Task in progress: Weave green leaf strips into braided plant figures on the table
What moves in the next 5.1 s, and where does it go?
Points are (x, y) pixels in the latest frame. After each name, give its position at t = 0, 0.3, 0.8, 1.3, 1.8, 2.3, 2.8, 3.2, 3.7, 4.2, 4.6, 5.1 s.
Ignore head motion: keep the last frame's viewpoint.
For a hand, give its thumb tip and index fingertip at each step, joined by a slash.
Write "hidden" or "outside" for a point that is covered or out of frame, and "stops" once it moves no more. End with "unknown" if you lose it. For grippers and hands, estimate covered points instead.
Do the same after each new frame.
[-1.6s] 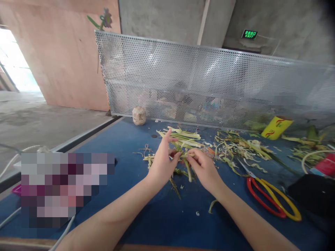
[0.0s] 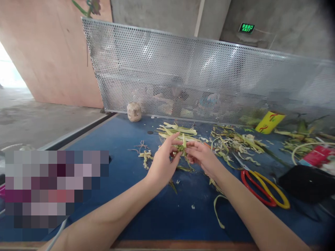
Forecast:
pale green woven leaf strip: (182, 148) (183, 148) (181, 150) (183, 155) (190, 154) (186, 153) (183, 159) (185, 158) (187, 158) (190, 157) stops
left hand: (180, 153)/(180, 134) (182, 154)/(178, 135) (184, 153)/(174, 135) (185, 162)/(175, 130) (191, 162)/(180, 133) (186, 157)/(171, 131) (186, 162)/(173, 136) (187, 160)/(177, 135) (184, 157)/(179, 138) (190, 161)/(182, 135) (191, 162)/(184, 135) (192, 160)/(186, 136)
right hand: (184, 149)/(186, 148) (187, 149)/(188, 141) (186, 151)/(186, 152) (188, 151)/(187, 152) (186, 152)/(188, 137) (191, 153)/(184, 153) (188, 158)/(190, 165) (190, 157)/(192, 164) (192, 159)/(197, 166) (194, 158)/(201, 165) (195, 157)/(200, 162) (195, 157)/(200, 163)

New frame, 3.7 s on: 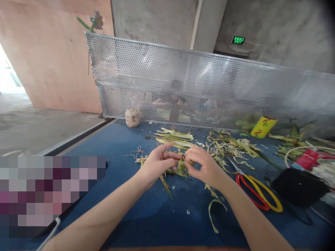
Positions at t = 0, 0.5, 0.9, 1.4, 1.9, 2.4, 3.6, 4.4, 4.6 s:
pale green woven leaf strip: (182, 163) (185, 162) (185, 161) (185, 161) (185, 160) (184, 159) (189, 159) (183, 153) (184, 153)
left hand: (179, 162)/(175, 144) (184, 165)/(178, 141) (185, 167)/(179, 140) (186, 165)/(181, 141) (184, 165)/(180, 141) (182, 163)/(178, 139) (181, 167)/(185, 145) (182, 159)/(172, 135) (182, 161)/(172, 134)
right hand: (187, 164)/(192, 170) (189, 163)/(195, 170) (190, 162)/(194, 167) (190, 162)/(194, 167) (186, 162)/(192, 167) (189, 158)/(187, 164) (186, 164)/(182, 155) (186, 160)/(181, 149) (185, 161)/(181, 148)

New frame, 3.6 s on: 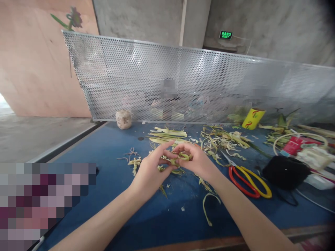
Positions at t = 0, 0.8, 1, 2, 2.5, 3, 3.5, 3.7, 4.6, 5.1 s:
pale green woven leaf strip: (181, 157) (174, 152) (174, 152) (174, 156) (175, 158) (178, 154) (177, 152) (178, 150) (176, 155) (176, 153)
left hand: (173, 166)/(175, 143) (172, 158)/(162, 135) (173, 159)/(162, 134) (170, 160)/(159, 130) (171, 155)/(154, 132) (175, 161)/(159, 132) (174, 157)/(152, 127) (173, 155)/(148, 131) (177, 167)/(165, 141) (171, 152)/(162, 135)
right hand: (178, 162)/(173, 154) (177, 158)/(172, 148) (176, 160)/(172, 147) (171, 166)/(168, 150) (172, 169)/(168, 153) (179, 152)/(176, 150) (181, 148)/(180, 146) stops

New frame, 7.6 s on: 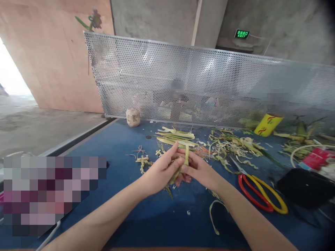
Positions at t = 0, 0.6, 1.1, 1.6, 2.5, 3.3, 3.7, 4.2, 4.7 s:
pale green woven leaf strip: (182, 163) (184, 160) (185, 158) (182, 158) (183, 158) (185, 159) (183, 158) (185, 155) (179, 153)
left hand: (184, 159)/(178, 140) (178, 159)/(174, 132) (183, 162)/(173, 140) (174, 164)/(175, 133) (178, 154)/(165, 130) (175, 155)/(155, 134) (180, 156)/(165, 135) (179, 151)/(168, 138) (175, 148)/(163, 133)
right hand: (181, 167)/(174, 152) (180, 166)/(179, 157) (182, 161)/(179, 155) (181, 156)/(180, 154) (185, 156)/(182, 154) (182, 161)/(181, 161) (178, 163)/(179, 161) (184, 153)/(183, 156) (176, 153)/(171, 150)

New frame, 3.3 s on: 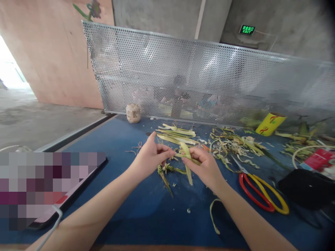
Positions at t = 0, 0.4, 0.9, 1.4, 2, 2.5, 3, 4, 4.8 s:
pale green woven leaf strip: (186, 156) (184, 156) (186, 153) (180, 151) (184, 153) (187, 158) (188, 163) (185, 163) (183, 159)
left hand: (176, 152)/(155, 131) (181, 153)/(165, 131) (180, 148)/(169, 135) (176, 145)/(164, 130) (179, 143)/(160, 127) (184, 151)/(169, 136) (186, 159)/(182, 139) (188, 167)/(184, 137) (185, 160)/(183, 139)
right hand: (183, 159)/(182, 158) (179, 160)/(179, 159) (185, 151)/(184, 154) (178, 151)/(172, 147) (193, 143)/(188, 148) (191, 146)/(185, 148) (190, 151)/(183, 152) (193, 146)/(188, 151) (194, 168)/(210, 183)

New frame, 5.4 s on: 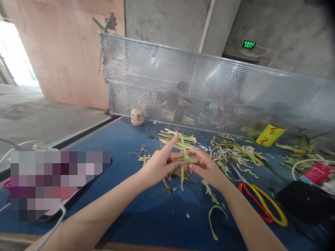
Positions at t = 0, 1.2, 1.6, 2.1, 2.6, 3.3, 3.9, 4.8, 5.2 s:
pale green woven leaf strip: (186, 160) (188, 160) (189, 158) (191, 157) (192, 157) (181, 165) (181, 163) (188, 162) (191, 155)
left hand: (184, 164)/(176, 134) (176, 161)/(178, 139) (175, 159)/(175, 136) (188, 167)/(175, 143) (193, 174)/(184, 156) (178, 147)/(167, 134) (177, 143)/(162, 129) (190, 164)/(181, 143) (190, 166)/(174, 145)
right hand: (189, 166)/(184, 158) (184, 163)/(183, 162) (187, 158)/(187, 161) (188, 159)/(186, 157) (191, 155)/(189, 155) (181, 163)/(181, 172) (188, 158)/(177, 164) (186, 162)/(184, 169) (190, 158)/(187, 158)

